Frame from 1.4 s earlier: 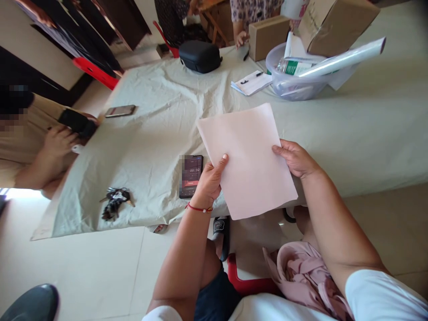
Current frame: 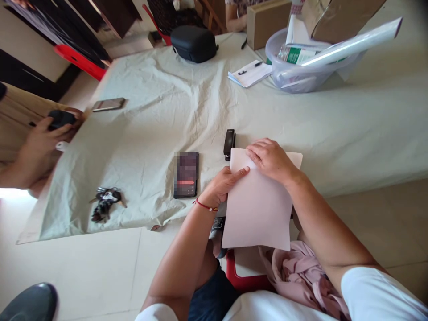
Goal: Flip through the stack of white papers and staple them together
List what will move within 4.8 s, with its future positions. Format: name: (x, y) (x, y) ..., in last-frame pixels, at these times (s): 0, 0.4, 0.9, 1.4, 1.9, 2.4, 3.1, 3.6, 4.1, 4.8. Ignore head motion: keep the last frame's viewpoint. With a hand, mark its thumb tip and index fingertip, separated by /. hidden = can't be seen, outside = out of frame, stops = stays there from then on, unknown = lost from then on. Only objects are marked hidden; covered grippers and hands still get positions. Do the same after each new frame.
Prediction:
stack of white papers: (259, 200) (262, 202) (262, 202) (263, 201) (261, 199) (258, 198) (260, 202) (257, 202) (253, 203) (250, 200)
left hand: (254, 166)/(249, 174) (251, 164)/(249, 172) (243, 160)/(239, 168) (238, 160)/(235, 169) (231, 159)/(231, 168) (227, 158)/(228, 167) (230, 160)/(228, 169) (230, 161)/(227, 171) (226, 163)/(223, 172) (225, 164)/(223, 171)
right hand: (248, 150)/(249, 158) (246, 153)/(248, 162) (247, 152)/(249, 159) (243, 151)/(238, 154) (242, 153)/(235, 149) (243, 153)/(238, 148) (244, 151)/(241, 157) (240, 153)/(239, 160) (236, 154)/(234, 159) (238, 155)/(238, 161)

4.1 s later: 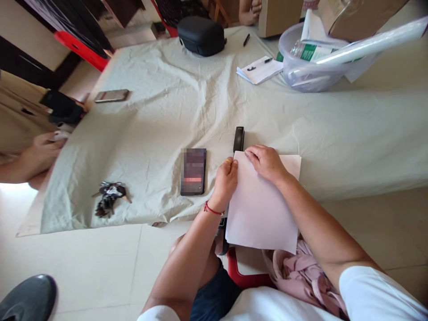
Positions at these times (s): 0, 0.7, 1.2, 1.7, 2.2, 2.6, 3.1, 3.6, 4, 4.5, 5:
stack of white papers: (263, 202) (259, 200) (268, 197) (266, 193) (262, 193) (261, 194) (261, 194) (261, 196) (253, 200) (249, 200) (248, 188)
left hand: (237, 161)/(234, 170) (234, 162)/(232, 169) (235, 163)/(234, 168) (234, 165)/(235, 170) (234, 167)/(234, 171) (233, 168)/(233, 171) (234, 166)/(235, 171) (237, 167)/(235, 173) (234, 175)/(233, 179) (233, 169)/(231, 174) (240, 180)/(236, 194)
right hand: (247, 152)/(244, 157) (247, 153)/(246, 159) (249, 149)/(250, 156) (254, 146)/(253, 152) (251, 152)/(235, 144) (251, 154)/(235, 146) (249, 155)/(236, 146) (252, 154)/(236, 146) (263, 143)/(254, 142) (255, 157)/(255, 162) (260, 151)/(263, 158)

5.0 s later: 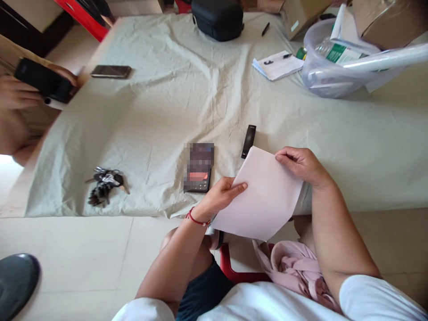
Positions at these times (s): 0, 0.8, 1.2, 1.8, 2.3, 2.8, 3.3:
stack of white papers: (259, 193) (270, 168) (272, 169) (275, 170) (277, 169) (278, 167) (268, 173)
left hand: (253, 185)/(245, 197) (244, 165)/(240, 170) (250, 164)/(244, 164) (247, 161)/(243, 165) stops
right hand: (276, 156)/(276, 163) (289, 148)/(296, 147) (292, 150)/(296, 142) (297, 149)/(298, 145) (309, 147)/(310, 141) (310, 140)/(313, 138) (318, 136)/(306, 146)

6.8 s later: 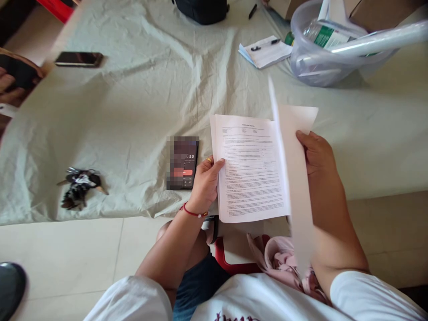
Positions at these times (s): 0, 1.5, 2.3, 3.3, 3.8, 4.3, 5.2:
right hand: (292, 131)/(289, 133) (282, 141)/(287, 141) (282, 141)/(287, 139) (293, 135)/(296, 132) (293, 133)/(298, 127) unknown

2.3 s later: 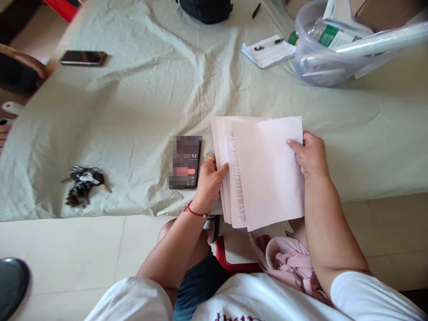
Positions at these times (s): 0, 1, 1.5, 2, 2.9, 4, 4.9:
stack of white papers: (260, 172) (263, 167) (265, 163) (257, 172) stops
right hand: (285, 141)/(290, 140) (297, 135)/(299, 132) (296, 134)/(302, 127) unknown

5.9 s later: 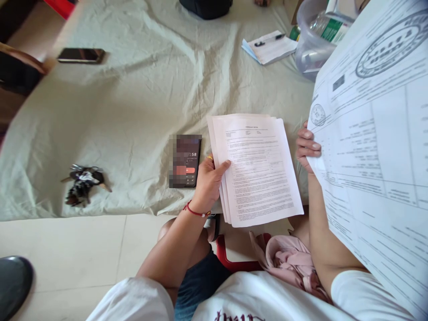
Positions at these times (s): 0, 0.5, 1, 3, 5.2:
right hand: (313, 130)/(318, 127) (308, 130)/(310, 123) (315, 129)/(317, 125) (291, 133)/(292, 127) unknown

